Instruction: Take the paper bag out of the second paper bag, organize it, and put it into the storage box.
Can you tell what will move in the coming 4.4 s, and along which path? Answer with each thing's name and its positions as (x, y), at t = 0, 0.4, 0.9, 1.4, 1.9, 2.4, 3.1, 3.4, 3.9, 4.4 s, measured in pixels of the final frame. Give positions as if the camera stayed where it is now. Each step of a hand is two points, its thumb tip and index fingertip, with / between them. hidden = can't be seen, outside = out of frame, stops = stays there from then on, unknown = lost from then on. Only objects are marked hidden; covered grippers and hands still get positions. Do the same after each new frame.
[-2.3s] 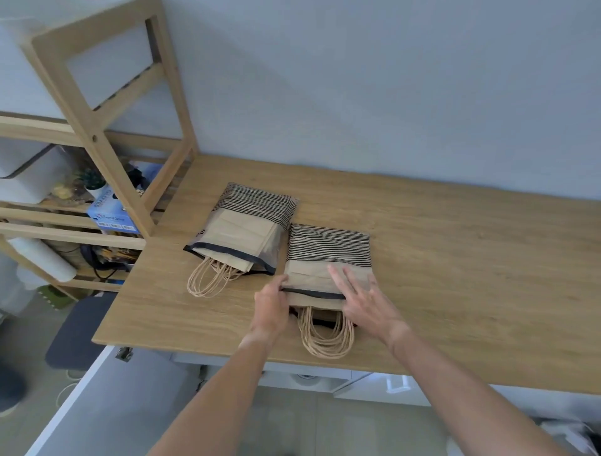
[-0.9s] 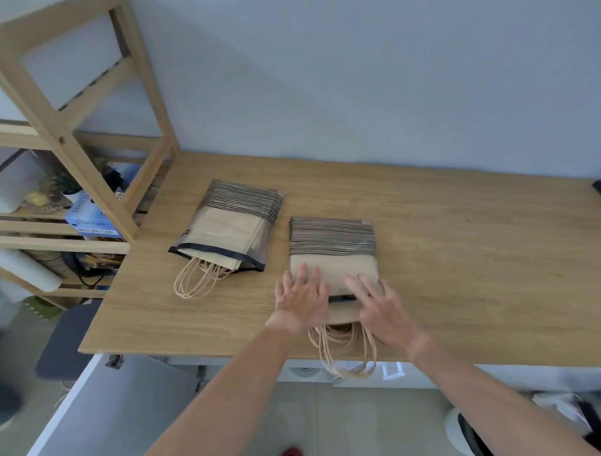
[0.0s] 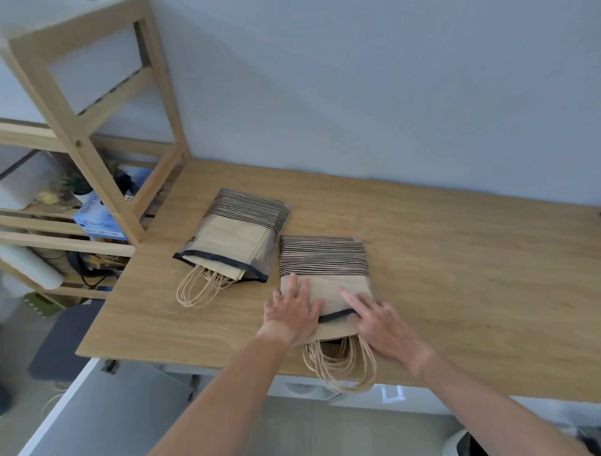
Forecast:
striped plastic pouch of paper bags: (325, 278) (321, 266) (328, 271) (329, 258) (324, 267) stops
stack of brown paper bags: (333, 326) (341, 311) (331, 343) (333, 313) (324, 339) (293, 380) (191, 296) (212, 316) (231, 306) (237, 311)
left hand: (318, 301)/(304, 277) (325, 298)/(307, 272) (320, 295)/(300, 268) (308, 296)/(294, 273) (296, 328)/(279, 299) (279, 369)/(272, 358) (165, 288)/(167, 276) (205, 298)/(202, 284) (230, 292)/(234, 267) (220, 283)/(228, 269)
right hand: (360, 318)/(361, 321) (370, 296)/(366, 293) (373, 342)/(357, 331) (369, 321)/(354, 297) (367, 391)/(345, 337) outside/(309, 404) (223, 372)/(201, 308) (204, 265)/(218, 267) (212, 263)/(232, 264) (239, 263)/(231, 282)

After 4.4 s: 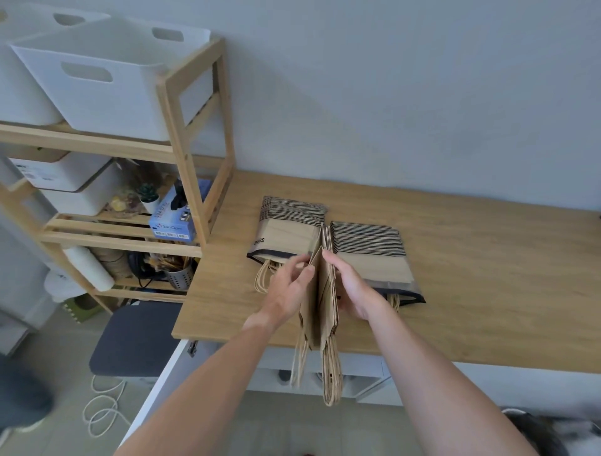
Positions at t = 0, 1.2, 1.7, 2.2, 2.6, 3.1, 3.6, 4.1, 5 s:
stack of brown paper bags: (320, 291) (326, 293) (327, 296) (332, 300) (335, 279) (315, 286) (324, 282) (323, 288) (250, 35)
left hand: (311, 267)/(312, 257) (311, 262)/(309, 239) (333, 279)/(318, 241) (297, 311)/(323, 293) (302, 282)/(303, 270) (281, 279)/(284, 272) (290, 273)/(291, 248) (297, 278)/(297, 267) (212, 34)/(225, 48)
right hand: (321, 252)/(309, 269) (337, 248)/(321, 266) (334, 244)/(322, 260) (336, 280)/(336, 275) (367, 275)/(356, 281) (354, 271)/(333, 286) (358, 245)/(345, 243) (351, 279)/(344, 282) (293, 58)/(285, 59)

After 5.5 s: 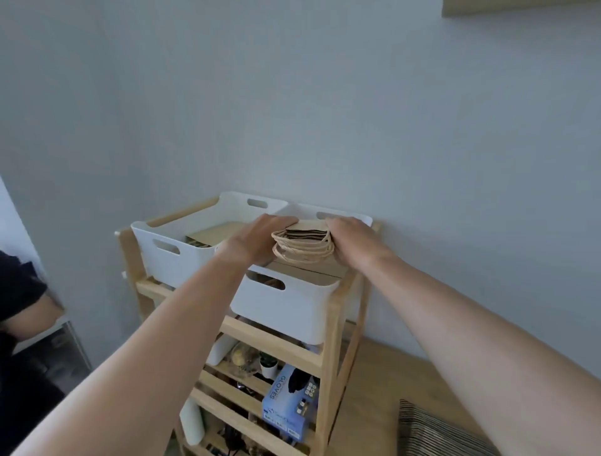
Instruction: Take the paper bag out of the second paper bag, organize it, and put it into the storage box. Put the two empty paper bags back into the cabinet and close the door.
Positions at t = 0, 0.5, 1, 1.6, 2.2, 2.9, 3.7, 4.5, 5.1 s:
striped plastic pouch of paper bags: (441, 436) (441, 436) (441, 436) (441, 436) (441, 436) outside outside outside outside
stack of brown paper bags: (305, 237) (298, 255) (293, 255) (280, 263) hidden hidden hidden hidden hidden
left hand: (283, 244)/(293, 239) (260, 273)/(278, 253) (270, 244)/(279, 239) (353, 240)/(336, 233) (439, 426)/(418, 399) outside outside outside outside
right hand: (335, 240)/(327, 236) (321, 299)/(321, 274) (321, 296)/(314, 266) (404, 262)/(426, 240) outside/(515, 444) outside outside outside outside

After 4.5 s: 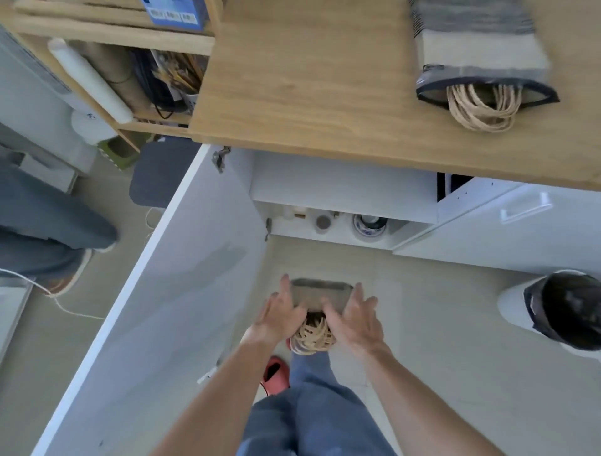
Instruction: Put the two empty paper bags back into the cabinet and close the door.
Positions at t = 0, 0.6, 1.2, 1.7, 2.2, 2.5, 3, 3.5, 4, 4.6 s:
striped plastic pouch of paper bags: (481, 45) (481, 45) (481, 45) (481, 45) (481, 45) (481, 45) (484, 41) (474, 93) (404, 231) (372, 228)
striped plastic pouch of paper bags: (319, 296) (319, 196) (303, 152) (302, 149) (306, 169) stops
left hand: (302, 301)/(290, 272) (310, 209)/(298, 189) (299, 192)/(290, 157) (287, 178)/(287, 156) (318, 178)/(328, 176) (378, 116)/(392, 117) (457, 44)/(427, 26) (446, 106)/(437, 83) (372, 262)/(373, 225) (362, 250)/(357, 219)
right hand: (325, 298)/(359, 284) (325, 208)/(343, 191) (302, 173)/(322, 150) (304, 191)/(321, 165) (361, 201)/(362, 189) (462, 129)/(452, 126) (484, 57)/(521, 38) (470, 110)/(519, 89) (396, 264)/(442, 238) (374, 244)/(400, 229)

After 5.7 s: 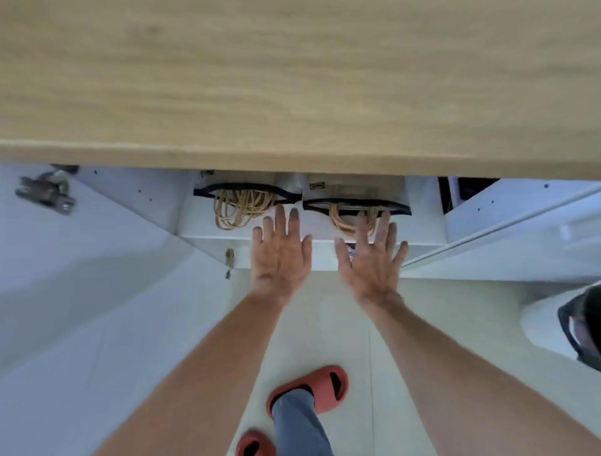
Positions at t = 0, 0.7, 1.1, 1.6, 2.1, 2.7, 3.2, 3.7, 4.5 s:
white cabinet door: (94, 310) (94, 310) (101, 389) (185, 438) (269, 370) (306, 299) (328, 245) (360, 196) hidden
left hand: (309, 233)/(291, 207) outside outside outside outside/(228, 427) (439, 311)/(288, 277) (435, 252)/(362, 173) (364, 88)/(311, 49) (336, 10)/outside
right hand: (340, 238)/(363, 214) outside/(160, 453) outside outside outside/(545, 451) outside (563, 275)/outside (541, 167)/outside (433, 42)/outside

